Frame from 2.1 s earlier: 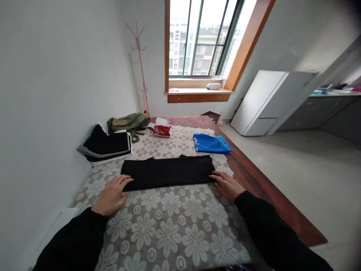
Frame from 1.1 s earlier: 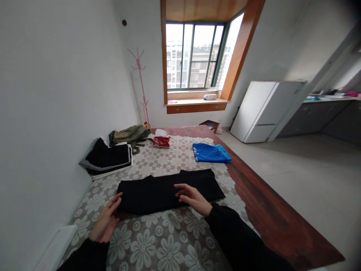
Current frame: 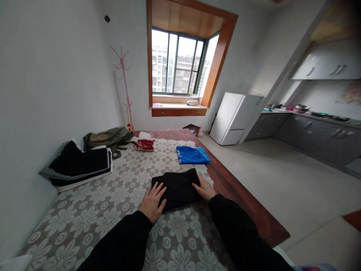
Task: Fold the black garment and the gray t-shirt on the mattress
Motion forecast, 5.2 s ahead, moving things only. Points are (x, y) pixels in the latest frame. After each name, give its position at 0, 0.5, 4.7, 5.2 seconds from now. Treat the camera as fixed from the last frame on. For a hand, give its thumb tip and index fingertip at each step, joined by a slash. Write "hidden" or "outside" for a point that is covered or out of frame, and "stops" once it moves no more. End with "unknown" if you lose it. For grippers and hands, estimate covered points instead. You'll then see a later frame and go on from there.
black garment: (176, 189) (177, 187) (194, 153) (194, 153)
black garment with white edge: (78, 162) (78, 162) (141, 221) (144, 209)
left hand: (164, 199)/(168, 188) (163, 200)/(165, 187) (82, 212)/(99, 212) (88, 205)/(89, 198)
right hand: (193, 184)/(192, 175) (191, 179)/(191, 174) (199, 198)/(198, 192) (193, 184)/(190, 171)

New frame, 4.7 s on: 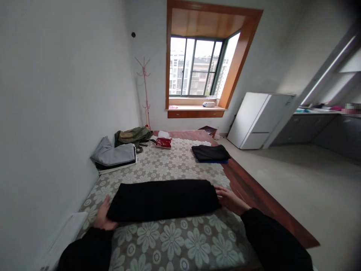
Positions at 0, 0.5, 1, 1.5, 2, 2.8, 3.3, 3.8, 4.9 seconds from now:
black garment with white edge: (165, 199) (167, 191) (167, 186) (167, 189) (169, 189) (168, 188) (166, 188) (167, 188) (192, 185)
left hand: (120, 189)/(130, 193) (125, 183)/(123, 180) (134, 185)/(128, 179) (132, 176)/(129, 175) (105, 206)/(104, 208) (120, 180)/(116, 180) (124, 191)/(118, 191) (131, 192)/(124, 187) (183, 192)/(185, 182)
right hand: (215, 192)/(213, 186) (209, 178)/(206, 167) (208, 184)/(201, 174) (202, 172)/(202, 170) (237, 192)/(238, 193) (219, 173)/(221, 173) (196, 184)/(194, 177) (192, 191)/(187, 181) (210, 185)/(208, 178)

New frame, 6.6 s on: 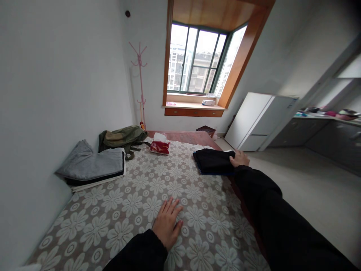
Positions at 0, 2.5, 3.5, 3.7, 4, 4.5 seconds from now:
gray t-shirt: (90, 163) (135, 209) (154, 233) (153, 229) (160, 197) (159, 207)
left hand: (180, 223)/(185, 210) (111, 211)/(129, 199) (90, 223)/(85, 227) (92, 211)/(87, 207) (103, 201)/(99, 192) (111, 191)/(110, 189)
right hand: (228, 155)/(230, 149) (122, 234)/(128, 205) (222, 217)/(215, 210) (213, 204)/(211, 189) (216, 190)/(216, 173) (209, 184)/(206, 180)

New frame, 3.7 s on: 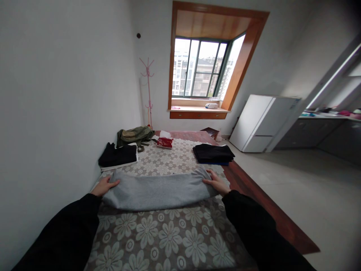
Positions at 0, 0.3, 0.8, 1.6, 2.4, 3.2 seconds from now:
gray t-shirt: (160, 191) (165, 174) (164, 184) (170, 185) (166, 207) (165, 207)
left hand: (121, 177)/(116, 176) (126, 173)/(122, 169) (129, 171)/(128, 170) (105, 200)/(105, 198) (129, 176)/(125, 176) (133, 175)/(129, 177)
right hand: (204, 179)/(204, 171) (209, 173)/(210, 161) (205, 171)/(203, 168) (236, 197)/(236, 198) (207, 170)/(210, 171) (206, 168)/(207, 167)

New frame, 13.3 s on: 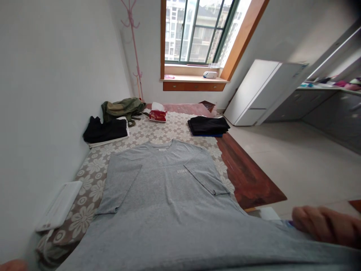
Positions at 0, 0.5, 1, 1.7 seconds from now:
gray t-shirt: (166, 203) (161, 186) (163, 180) (162, 178)
right hand: (359, 218)/(314, 199) (274, 160)/(269, 160) unknown

